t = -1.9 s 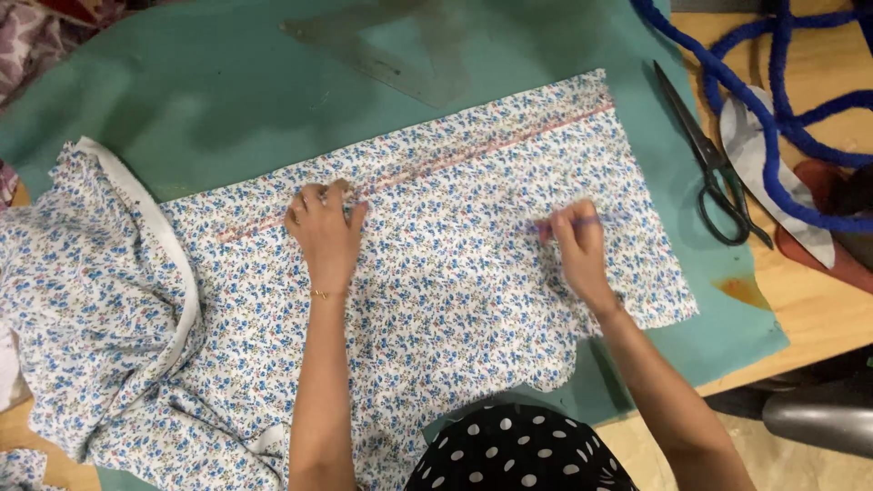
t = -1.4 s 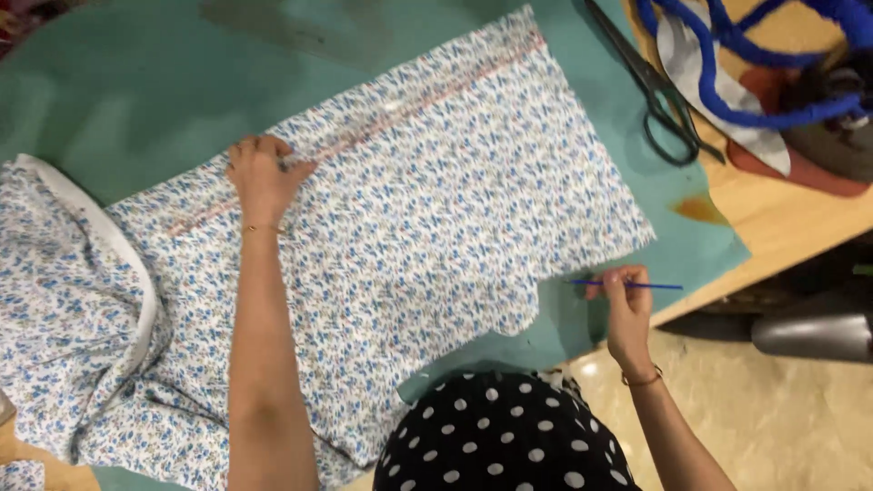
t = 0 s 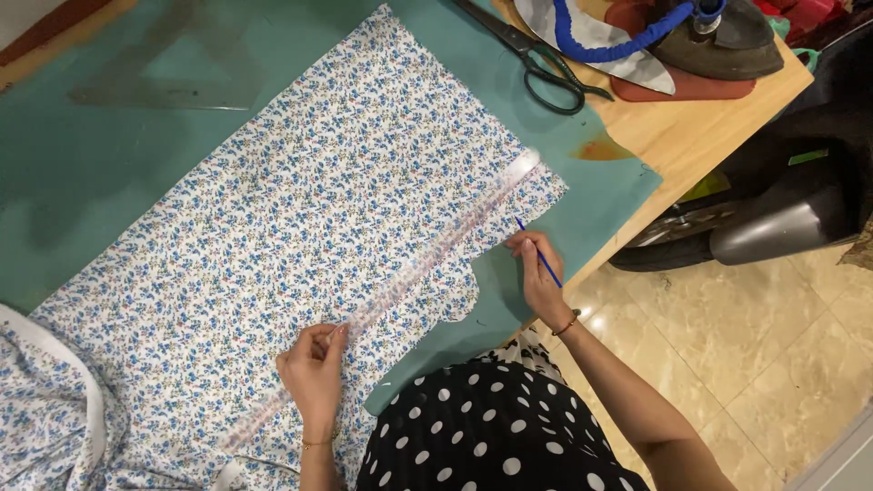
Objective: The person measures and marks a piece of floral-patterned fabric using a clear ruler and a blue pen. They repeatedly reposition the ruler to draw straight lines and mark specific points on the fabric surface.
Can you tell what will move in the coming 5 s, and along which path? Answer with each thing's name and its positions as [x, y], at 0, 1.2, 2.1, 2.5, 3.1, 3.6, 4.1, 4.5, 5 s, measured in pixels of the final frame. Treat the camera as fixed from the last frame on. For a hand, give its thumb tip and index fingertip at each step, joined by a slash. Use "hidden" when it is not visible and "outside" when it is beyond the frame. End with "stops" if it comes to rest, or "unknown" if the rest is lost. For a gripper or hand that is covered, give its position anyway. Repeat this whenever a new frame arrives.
clear plastic ruler: [382, 300] [381, 295] [355, 188] [267, 198] [283, 177] [201, 217] [251, 179] [257, 178] [260, 181]
blue pen: [540, 254] [525, 257] [485, 297] [432, 328] [440, 321] [432, 319] [430, 320] [427, 313] [427, 311]
left hand: [344, 328]/[336, 335] [344, 322]/[331, 330] [309, 316]/[313, 297] [312, 237]/[314, 232] [342, 233]/[342, 230] [178, 257]/[179, 256] [213, 206]/[196, 221] [217, 202]/[201, 218] [221, 203]/[203, 218]
right hand: [527, 240]/[513, 241] [507, 243]/[492, 248] [472, 295]/[454, 293] [408, 354]/[422, 331] [419, 334]/[437, 325] [411, 339]/[427, 326] [407, 336]/[421, 322] stops

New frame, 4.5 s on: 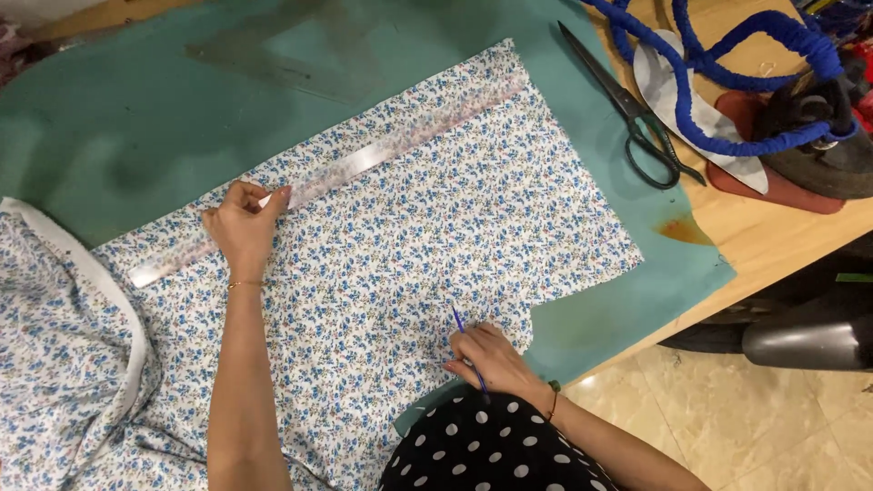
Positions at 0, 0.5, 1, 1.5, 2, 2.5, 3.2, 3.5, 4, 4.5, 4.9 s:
left hand: [289, 190]/[268, 202] [292, 192]/[269, 202] [301, 186]/[280, 196] [303, 185]/[282, 198] [305, 187]/[282, 198] [308, 184]/[284, 195] [312, 189]/[286, 200] [312, 190]/[285, 202] [311, 191]/[286, 201] [296, 187]/[285, 194] [328, 205]/[334, 207]
right hand: [446, 365]/[458, 354] [444, 364]/[460, 354] [442, 365]/[457, 353] [441, 364]/[455, 352] [440, 366]/[454, 355] [440, 365]/[456, 355] [445, 364]/[456, 353] [446, 362]/[455, 352] [455, 358]/[444, 341] [454, 358]/[447, 344] [464, 361]/[461, 349]

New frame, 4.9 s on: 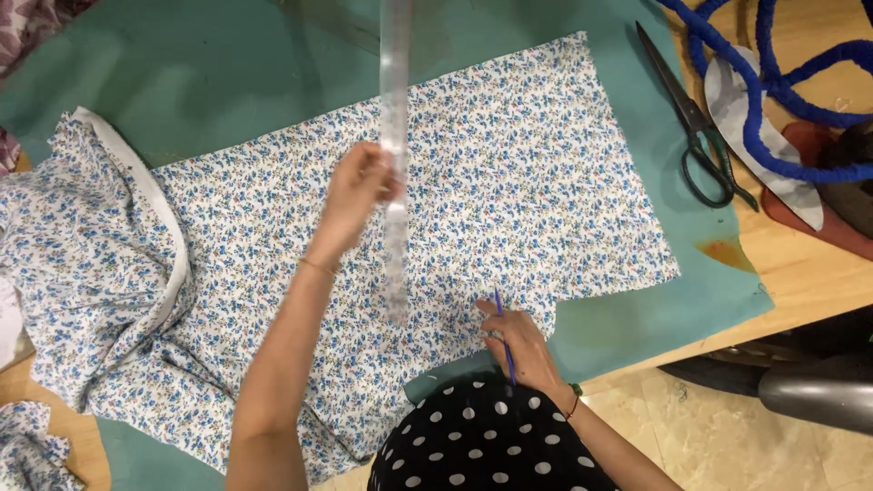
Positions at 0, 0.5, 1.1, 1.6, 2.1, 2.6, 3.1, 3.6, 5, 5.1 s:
clear plastic ruler: [394, 116] [431, 139] [430, 130] [434, 130] [443, 166] [448, 177] [448, 174] [448, 173] [440, 168] [441, 168]
blue pen: [505, 338] [519, 346] [515, 344] [512, 344] [528, 347] [537, 347] [535, 350] [533, 350] [549, 324] [548, 306]
left hand: [386, 159]/[390, 163] [455, 220]/[449, 223] [461, 214]/[446, 179] [463, 217]/[447, 176] [466, 218]/[443, 171] [461, 215]/[445, 170] [461, 223]/[445, 171] [462, 222]/[446, 172] [469, 257]/[438, 170] [470, 258]/[441, 178]
right hand: [487, 339]/[488, 327] [489, 365]/[506, 340] [504, 354]/[506, 342] [493, 351]/[505, 341] [501, 355]/[518, 343] [509, 370]/[530, 355] [512, 372]/[529, 360] [510, 371]/[528, 359] [535, 320]/[520, 308] [535, 305]/[523, 301]

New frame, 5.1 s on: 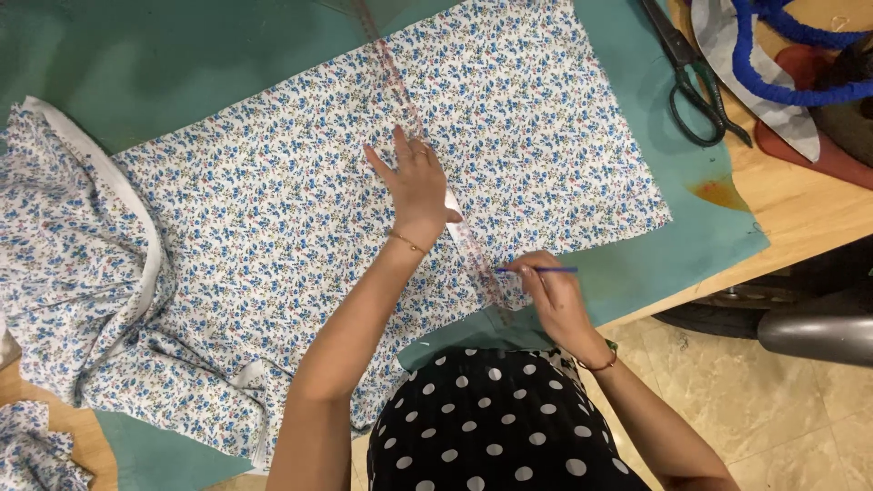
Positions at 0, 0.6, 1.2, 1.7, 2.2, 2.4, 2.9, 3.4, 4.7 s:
blue pen: [537, 269] [509, 237] [434, 99] [510, 241] [511, 171] [476, 102] [425, 53] [435, 91] [461, 139]
left hand: [457, 227]/[420, 146] [476, 249]/[430, 166] [480, 250]/[430, 172] [479, 245]/[431, 163] [447, 184]/[422, 126] [448, 180]/[408, 101] stops
right hand: [524, 268]/[512, 266] [497, 242]/[499, 239] [427, 105]/[431, 108] [498, 245]/[494, 238] [503, 167]/[485, 170] [471, 98]/[462, 101] [426, 51]/[418, 43] [433, 87]/[426, 79] [456, 140]/[449, 135]

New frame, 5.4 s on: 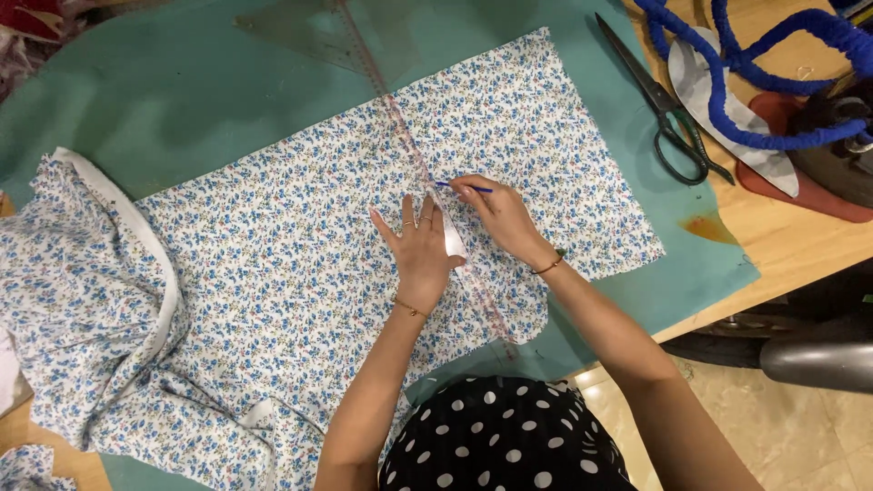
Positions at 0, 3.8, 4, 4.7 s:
clear plastic ruler: [420, 165] [400, 183] [395, 202] [345, 239]
blue pen: [464, 187] hidden [517, 336] [461, 381]
left hand: [464, 267]/[433, 209] outside outside/[275, 490] [375, 423]/[369, 414]
right hand: [465, 188]/[454, 183] [475, 329]/[463, 299] [482, 352]/[460, 307] [447, 388]/[436, 329]

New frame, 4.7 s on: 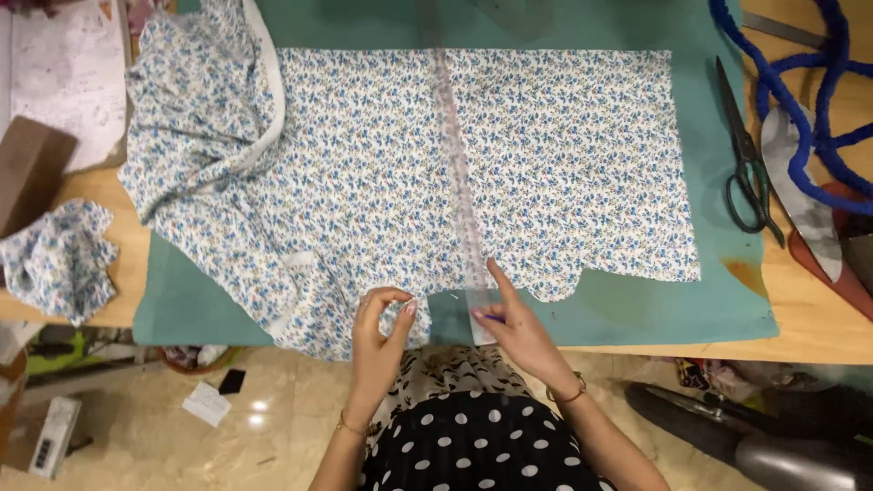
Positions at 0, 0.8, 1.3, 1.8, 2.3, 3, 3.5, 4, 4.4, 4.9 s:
clear plastic ruler: [453, 147] [452, 113] [454, 115] [455, 126] [456, 133] stops
blue pen: [491, 318] [482, 311] [479, 314] [481, 319] [482, 321] [474, 322] [470, 324] [469, 324] [474, 321] [476, 321]
left hand: [410, 307]/[407, 300] [447, 188]/[446, 152] [450, 187]/[447, 152] [448, 185]/[447, 152] stops
right hand: [477, 316]/[489, 265] [442, 308]/[470, 263] [449, 306]/[472, 266] [448, 308]/[471, 271] [454, 321]/[472, 279] [449, 323]/[462, 290] [445, 325]/[455, 290] [444, 325]/[454, 292] [449, 321]/[461, 292] [454, 319]/[467, 286]

